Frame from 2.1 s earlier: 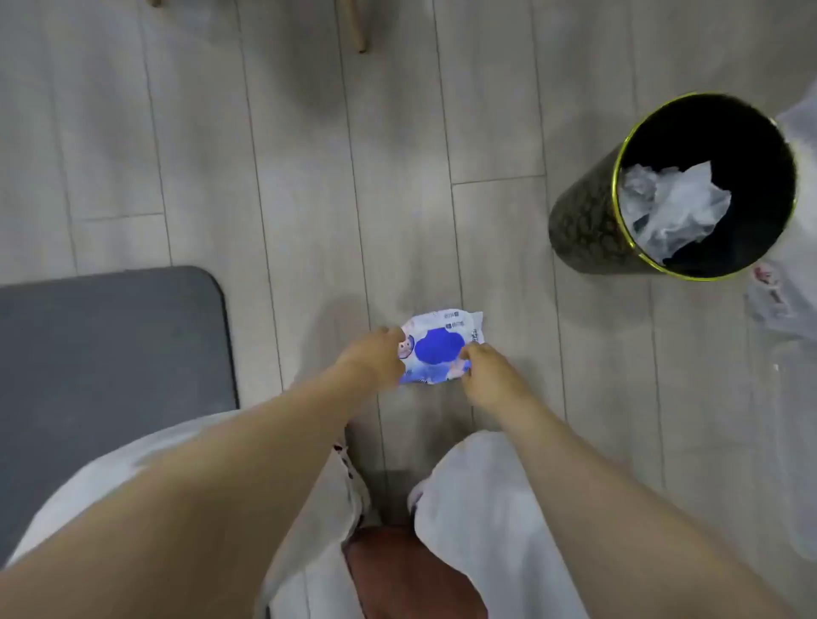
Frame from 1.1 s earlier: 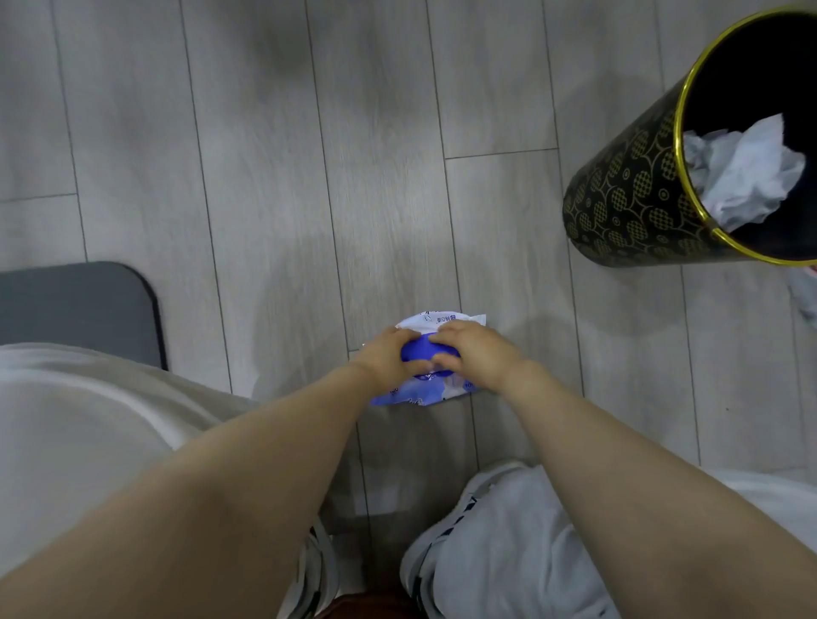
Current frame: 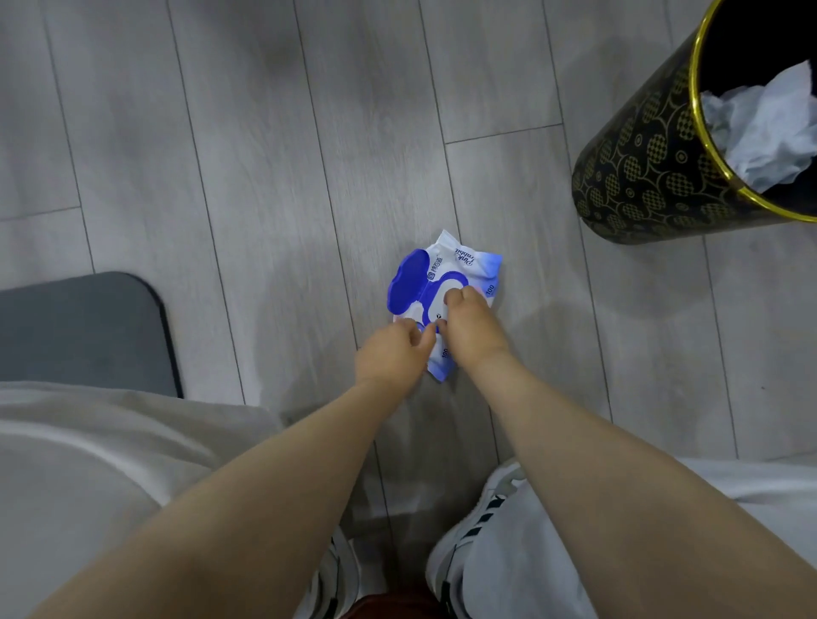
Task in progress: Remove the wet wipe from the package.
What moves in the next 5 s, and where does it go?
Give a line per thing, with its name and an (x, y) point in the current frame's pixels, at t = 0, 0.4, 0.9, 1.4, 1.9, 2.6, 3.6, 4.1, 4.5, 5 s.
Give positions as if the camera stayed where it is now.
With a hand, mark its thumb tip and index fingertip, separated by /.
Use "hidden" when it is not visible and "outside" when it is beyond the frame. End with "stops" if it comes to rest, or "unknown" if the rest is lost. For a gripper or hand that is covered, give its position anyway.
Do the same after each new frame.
white wet wipe: hidden hidden (444, 301) (440, 307) (444, 299) (452, 287) (489, 246) (491, 253) stops
left hand: (431, 324)/(416, 349) (428, 358)/(422, 309) (425, 369)/(431, 312) (424, 369)/(432, 312) (424, 367)/(431, 311) (406, 366)/(428, 312) (422, 338)/(435, 282) (425, 324)/(440, 268) (426, 325)/(430, 285) (415, 351)/(435, 307)
right hand: (442, 310)/(452, 293) (454, 333)/(451, 318) (464, 272)/(459, 269) (447, 297)/(448, 281) (443, 306)/(437, 289) (475, 251)/(475, 255) (468, 283)/(457, 282) (455, 310)/(451, 288) (448, 297)/(448, 290) (454, 309)/(449, 288)

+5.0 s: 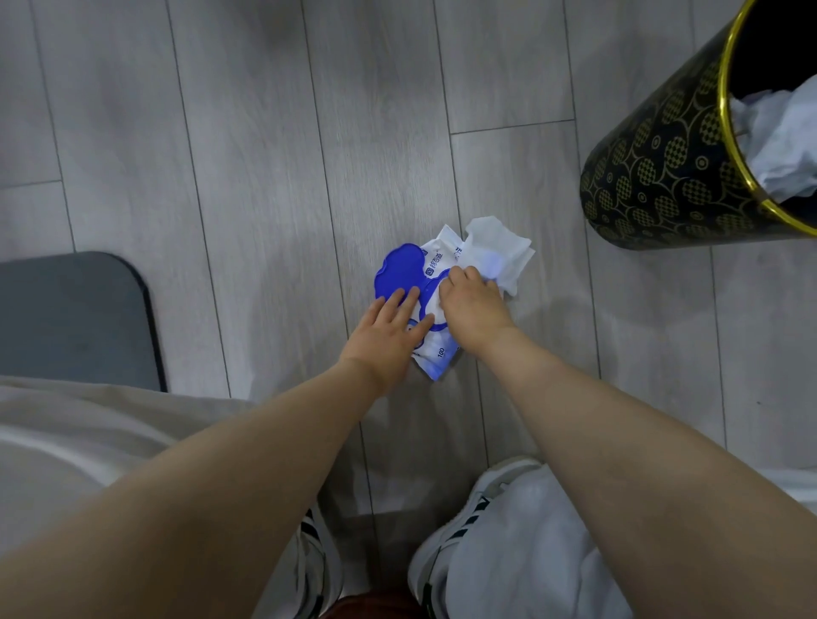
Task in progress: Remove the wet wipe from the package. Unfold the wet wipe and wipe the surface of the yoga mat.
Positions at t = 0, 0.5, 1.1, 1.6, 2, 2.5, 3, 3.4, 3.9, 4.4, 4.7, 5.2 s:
blue and white wet wipe pack: (431, 300) (434, 300) (435, 300) (431, 300) (439, 306) (455, 296) (465, 294) (469, 294) (462, 293) (463, 291) (462, 307) (462, 307)
white wet wipe: (495, 253) (495, 253) (495, 254) (497, 255) (507, 265) (493, 226) (550, 201) (531, 229) (522, 213) (516, 208) (498, 169) hidden
left hand: (409, 349)/(431, 305) (411, 352)/(434, 307) (410, 359)/(436, 312) (411, 360)/(436, 312) (408, 365)/(439, 316) (410, 358)/(441, 305) (432, 347)/(459, 296) (448, 332)/(461, 289) (447, 353)/(462, 303) (456, 341)/(465, 307) (454, 166)/(478, 198) unknown
right hand: (452, 308)/(448, 285) (446, 306)/(446, 293) (450, 309)/(449, 286) (450, 305)/(445, 286) (473, 309)/(464, 301) (521, 209)/(519, 215) (587, 179)/(584, 188) (560, 208)/(558, 215) (552, 188)/(550, 196) (542, 190)/(543, 196) (541, 168)/(542, 175) unknown

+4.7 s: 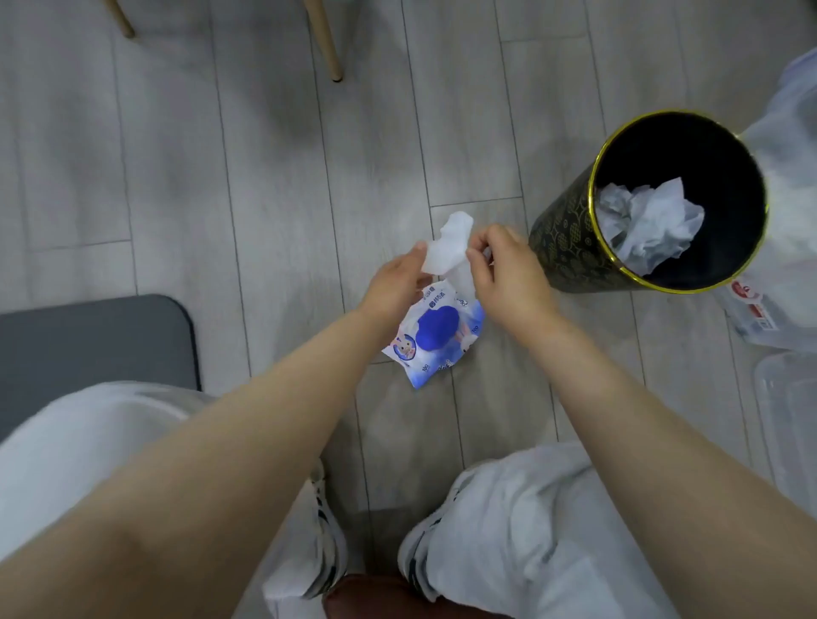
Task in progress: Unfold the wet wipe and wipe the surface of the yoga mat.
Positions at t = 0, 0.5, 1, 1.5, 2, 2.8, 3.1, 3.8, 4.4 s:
white wet wipe: (451, 249) (454, 16) hidden hidden hidden hidden hidden hidden hidden
left hand: (424, 246)/(440, 265) outside unknown
right hand: (475, 250)/(476, 254) outside unknown

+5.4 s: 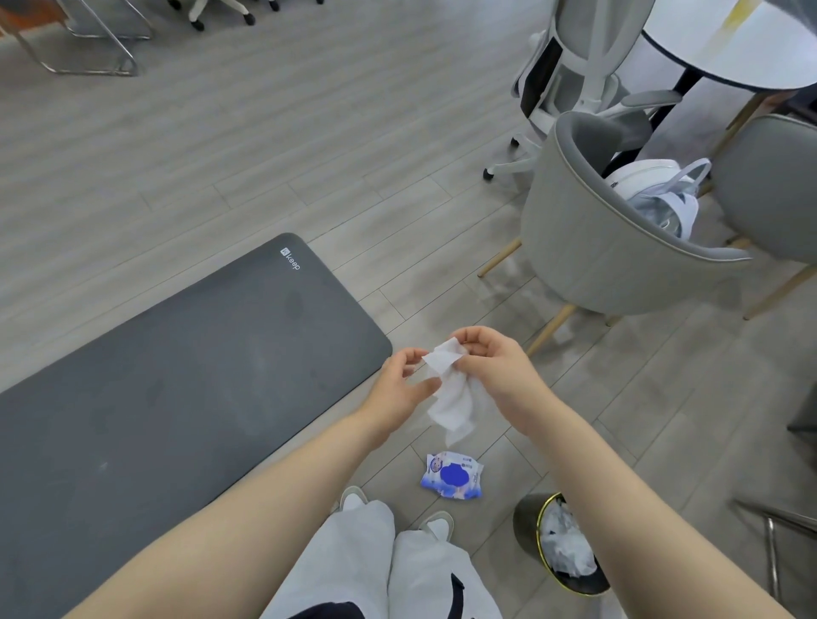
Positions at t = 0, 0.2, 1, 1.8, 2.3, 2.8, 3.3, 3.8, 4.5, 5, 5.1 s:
white wet wipe: (451, 387) (452, 378) (471, 358) (436, 347) (434, 344) (423, 356) (421, 360) (410, 354) (385, 366) (349, 343) (332, 342)
left hand: (438, 377)/(430, 359) (426, 372)/(419, 375) (431, 373)/(430, 383) (381, 334)/(392, 332) (396, 369)/(398, 359) (378, 376)/(377, 371) (422, 373)/(428, 328) (383, 344)/(394, 341) (344, 339)/(393, 349) (339, 346)/(351, 324) (328, 351)/(340, 338)
right hand: (456, 366)/(447, 345) (466, 355)/(458, 335) (499, 332)/(492, 317) (483, 328)/(479, 313) (482, 313)/(478, 302) (466, 324)/(461, 311) (441, 324)/(418, 319) (464, 332)/(437, 329) (407, 351)/(412, 357) (348, 334)/(337, 329) (332, 333)/(321, 327)

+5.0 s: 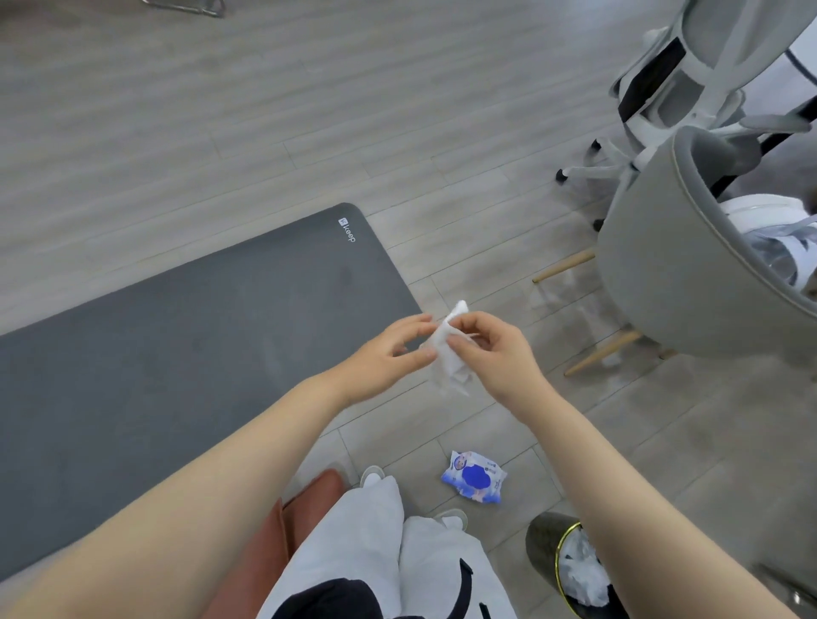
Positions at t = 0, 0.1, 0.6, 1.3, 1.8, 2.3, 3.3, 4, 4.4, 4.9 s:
white wet wipe: (449, 348) (431, 343) (348, 333) (395, 298) (402, 286) (355, 300) (396, 287) (401, 300) (322, 348) (303, 371)
left hand: (438, 350)/(450, 328) (424, 352)/(435, 339) (334, 326)/(340, 322) (301, 343)/(293, 337) (309, 356)/(288, 334) (316, 363)/(296, 339) (312, 364)/(291, 340) (303, 384)/(276, 368) (297, 389)/(275, 370) (289, 381)/(276, 369)
right hand: (451, 339)/(444, 334) (433, 335)/(428, 328) (355, 321)/(362, 325) (398, 292)/(395, 297) (405, 286)/(402, 286) (351, 310)/(350, 300) (392, 296)/(388, 291) (400, 311)/(400, 305) (336, 350)/(324, 351) (314, 374)/(304, 375)

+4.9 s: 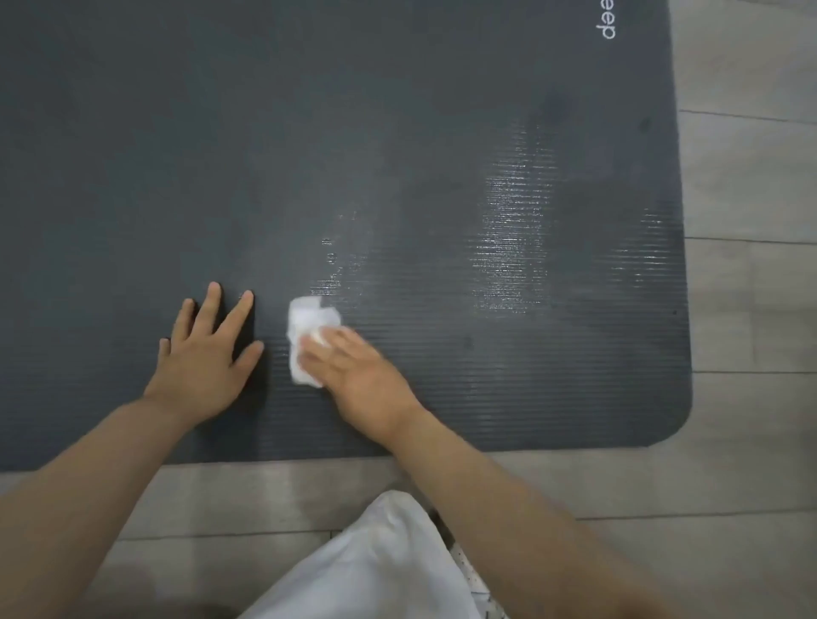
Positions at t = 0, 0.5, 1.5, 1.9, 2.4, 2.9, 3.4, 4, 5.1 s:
white wet wipe: (310, 337) (494, 330) (555, 363) (329, 392) (626, 416) (527, 397) (334, 417) (691, 420) (332, 429)
left hand: (262, 344)/(245, 290) (273, 340)/(244, 296) (269, 361)/(246, 306) (269, 365)/(248, 305) (301, 398)/(280, 323) (275, 384)/(273, 326) (286, 381)/(275, 326) (269, 373)/(254, 313) (238, 340)/(242, 289)
right hand: (337, 365)/(309, 346) (486, 373)/(483, 340) (567, 416)/(547, 375) (363, 426)/(334, 406) (592, 438)/(603, 410) (541, 436)/(511, 408) (348, 463)/(328, 450) (694, 445)/(694, 409) (354, 437)/(344, 445)

